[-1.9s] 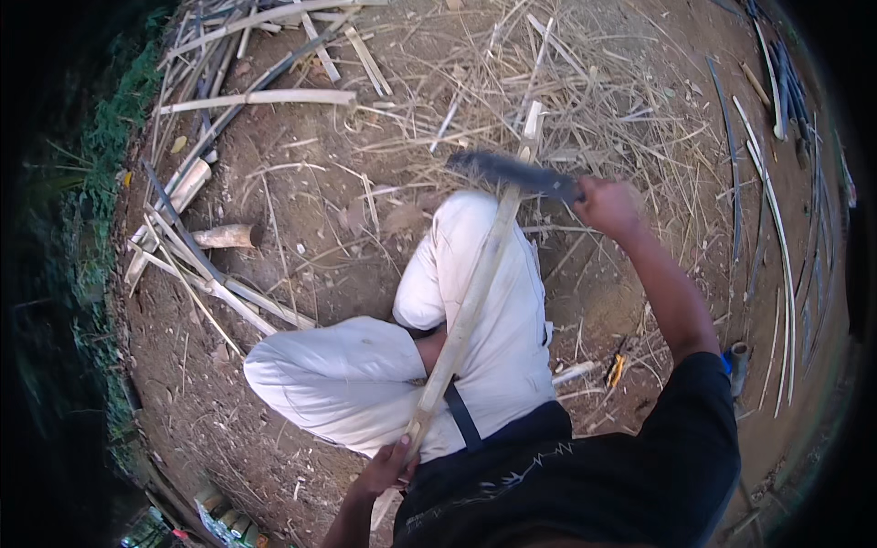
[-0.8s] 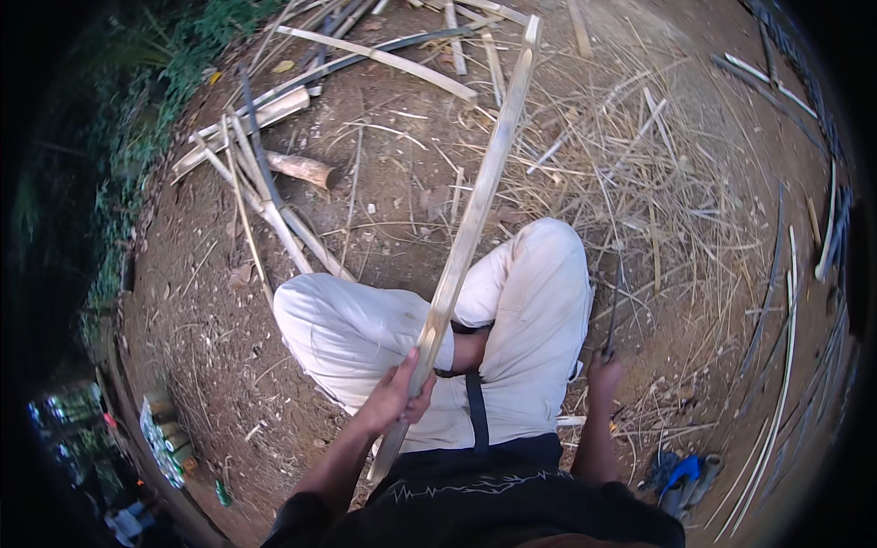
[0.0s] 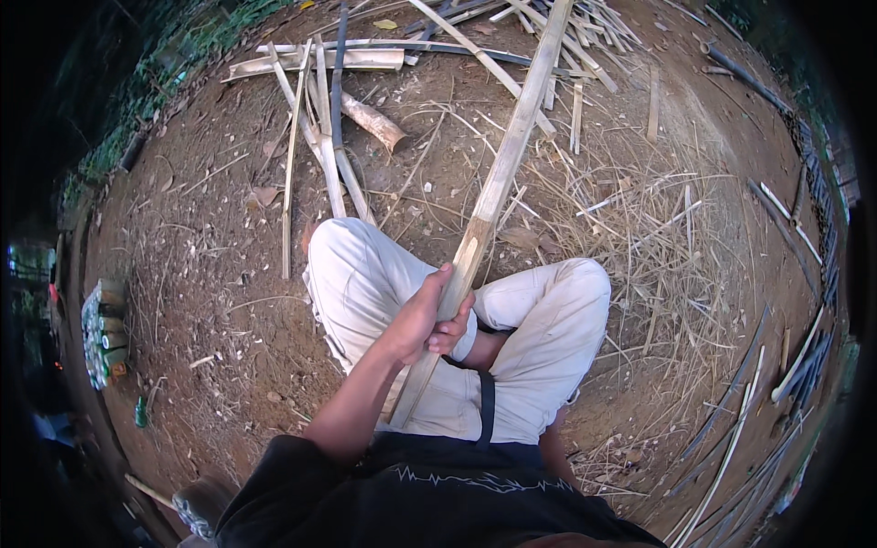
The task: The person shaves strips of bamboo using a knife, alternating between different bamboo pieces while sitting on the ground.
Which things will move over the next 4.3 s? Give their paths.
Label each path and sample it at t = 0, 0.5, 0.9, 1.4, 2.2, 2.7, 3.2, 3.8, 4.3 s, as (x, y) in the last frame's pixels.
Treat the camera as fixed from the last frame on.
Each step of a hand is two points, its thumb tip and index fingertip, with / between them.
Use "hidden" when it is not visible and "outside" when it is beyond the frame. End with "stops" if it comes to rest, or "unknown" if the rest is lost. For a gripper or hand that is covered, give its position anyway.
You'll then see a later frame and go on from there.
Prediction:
broad knife with holes in blade: hidden hidden hidden hidden hidden (635, 369) (562, 363) (557, 378) (623, 383)
bamboo strip with pale face and dark back: (496, 192) (528, 205) (561, 218) (604, 255) (626, 265) (619, 244) (580, 303) (537, 333) (529, 344)
left hand: (448, 266)/(462, 310) (469, 271)/(490, 312) (494, 293)/(498, 315) (499, 337)/(494, 307) (459, 353)/(441, 367) (518, 327)/(494, 320) (519, 349)/(514, 360) (519, 324)/(528, 363) (508, 361)/(517, 375)
right hand: (548, 389)/(547, 389) (546, 395)/(546, 396) (542, 396)/(546, 398) (677, 254)/(650, 238) (675, 253)/(655, 234) (630, 262)/(617, 241) (538, 397)/(567, 384) (532, 405)/(549, 402) (597, 407)/(594, 414)

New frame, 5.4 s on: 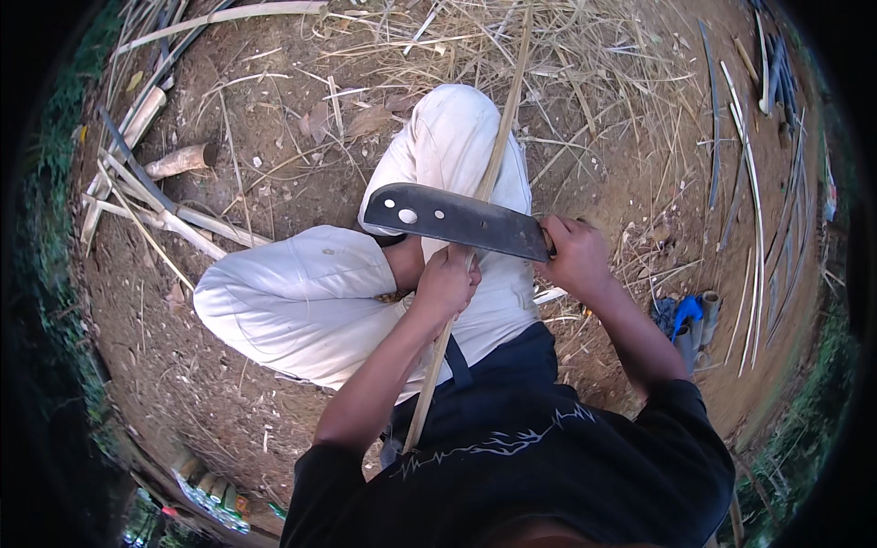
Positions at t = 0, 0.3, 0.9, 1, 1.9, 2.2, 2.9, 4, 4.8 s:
broad knife with holes in blade: (480, 225) (475, 225) (478, 234) (511, 144) (549, 96) (550, 87) (445, 261) (543, 95) (471, 180)
bamboo strip with pale face and dark back: (473, 233) (472, 245) (467, 249) (466, 243) (443, 267) (442, 267) (446, 236) (434, 274) (434, 258)
left hand: (461, 231)/(469, 268) (465, 235)/(476, 268) (453, 235)/(461, 281) (448, 240)/(457, 286) (414, 339)/(402, 375) (408, 359)/(396, 390) (422, 273)/(442, 299) (379, 376)/(403, 403) (387, 360)/(400, 392)
right hand: (540, 254)/(545, 228) (541, 249)/(547, 232) (539, 221)/(553, 210) (553, 196)/(566, 181) (572, 140)/(586, 139) (573, 128)/(586, 129) (513, 283)/(519, 264) (564, 136)/(576, 139) (523, 210)/(535, 193)

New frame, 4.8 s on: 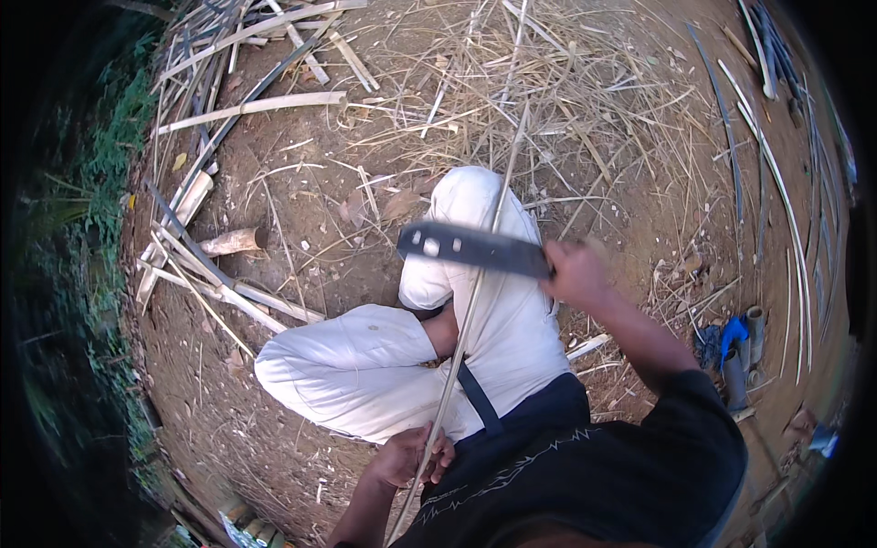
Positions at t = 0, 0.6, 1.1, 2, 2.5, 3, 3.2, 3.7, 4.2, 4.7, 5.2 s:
broad knife with holes in blade: (493, 253) (487, 320) (483, 319) (523, 193) (506, 205) (496, 253) (520, 179) (512, 206) (568, 194) (469, 164) (344, 314)
bamboo strip with pale face and dark back: (465, 329) (467, 309) (472, 306) (480, 320) (481, 301) (479, 306) (481, 313) (481, 306) (434, 251) (228, 227) (160, 285)
left hand: (426, 420)/(438, 447) (439, 393)/(443, 432) (448, 401)/(449, 433) (455, 415)/(456, 446) (450, 418)/(451, 452) (444, 426)/(443, 459) (443, 429)/(441, 463) (440, 440)/(437, 469) (401, 401)/(413, 432) (259, 307)/(299, 343) (257, 337)/(265, 333)
right hand: (542, 275)/(551, 257) (543, 307)/(546, 299) (535, 309)/(547, 299) (561, 248)/(575, 239) (554, 232)/(566, 223) (545, 240)/(554, 228) (563, 213)/(574, 202) (561, 198)/(568, 187) (575, 229)/(587, 235) (495, 249)/(509, 223) (409, 361)/(408, 328)

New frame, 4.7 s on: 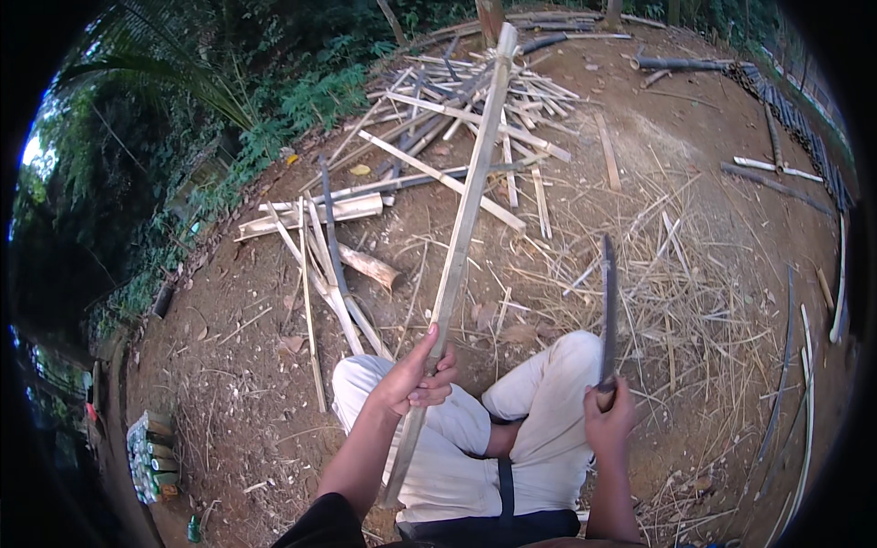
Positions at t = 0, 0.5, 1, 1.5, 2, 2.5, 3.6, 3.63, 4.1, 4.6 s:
broad knife with holes in blade: (607, 329) (467, 376) (455, 402) (464, 402) (460, 398) (464, 388) (552, 357) (546, 366) (535, 396) (542, 412)
bamboo strip with pale face and dark back: (456, 260) (376, 247) (373, 315) (384, 310) (384, 308) (455, 328) (557, 376) (559, 375) (559, 377) (560, 384)
left hand: (433, 325)/(439, 369) (425, 342)/(422, 344) (426, 354)/(425, 348) (437, 359)/(436, 355) (435, 359)/(437, 354) (394, 356)/(460, 351) (534, 413)/(530, 434) (534, 416)/(530, 435) (526, 439)/(519, 440) (518, 455)/(515, 433)
right hand: (591, 394)/(608, 382) (485, 437)/(505, 413) (498, 454)/(514, 428) (522, 469)/(535, 436) (491, 457)/(520, 407) (505, 440)/(520, 419) (577, 417)/(593, 403) (578, 420)/(595, 406) (595, 424)/(608, 407) (605, 422)/(614, 404)

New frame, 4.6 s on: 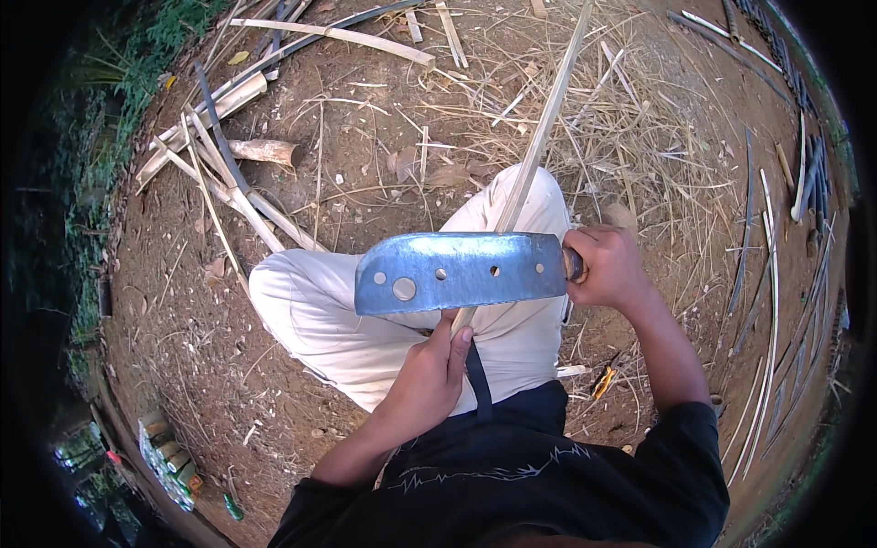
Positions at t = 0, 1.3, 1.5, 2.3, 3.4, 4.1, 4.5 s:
broad knife with holes in blade: (486, 270) (506, 263) (533, 252) (544, 227) (582, 165) (555, 195) (593, 162)
bamboo strip with pale face and dark back: (502, 233) (514, 248) (516, 257) (511, 236) (536, 239) (527, 244) (527, 253)
left hand: (470, 335)/(459, 306) (468, 359)/(465, 376) (458, 378)/(453, 393) (462, 304)/(475, 339) (455, 373)/(446, 388) (447, 379)/(438, 396) (440, 406)/(433, 412)
right hand: (567, 274)/(575, 251) (583, 276)/(592, 260) (602, 259)/(608, 246) (577, 283)/(589, 272) (616, 226)/(625, 224) (615, 233)/(619, 225) (628, 211)/(635, 206)

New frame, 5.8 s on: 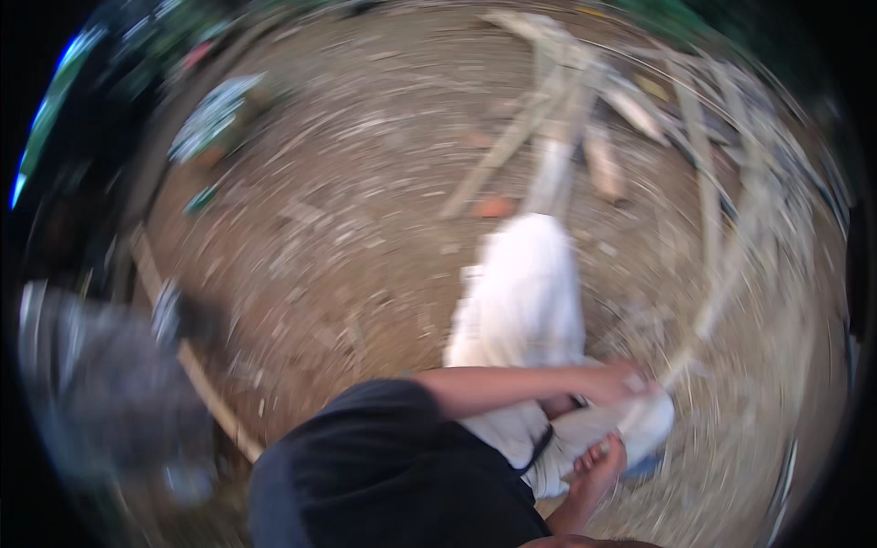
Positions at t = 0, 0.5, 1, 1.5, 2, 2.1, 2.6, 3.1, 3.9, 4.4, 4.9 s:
bamboo strip with pale face and dark back: (689, 349) (663, 497) outside hidden hidden hidden hidden hidden hidden hidden hidden
long bamboo strip with dark skin: (697, 162) (697, 162) (697, 162) (697, 162) (697, 162) (697, 162) (697, 162) (697, 162) (697, 162) (674, 148) (698, 180)
left hand: (637, 382)/(628, 372) (585, 303)/(577, 291) (550, 347)/(577, 324) (547, 269)/(564, 267) (578, 187)/(566, 169) (566, 194)/(553, 177) (551, 172)/(540, 157) (658, 278)/(644, 275) (597, 306)/(623, 267) (596, 303)/(622, 270) (602, 301)/(629, 265)
right hand: (615, 432)/(608, 437) (575, 522)/(566, 523) outside (610, 457)/(625, 466) (617, 434)/(651, 437) (615, 434)/(650, 438) (616, 425)/(650, 430) (707, 293)/(718, 293) (732, 237)/(745, 229) (723, 235)/(729, 230) (735, 287)/(733, 290)

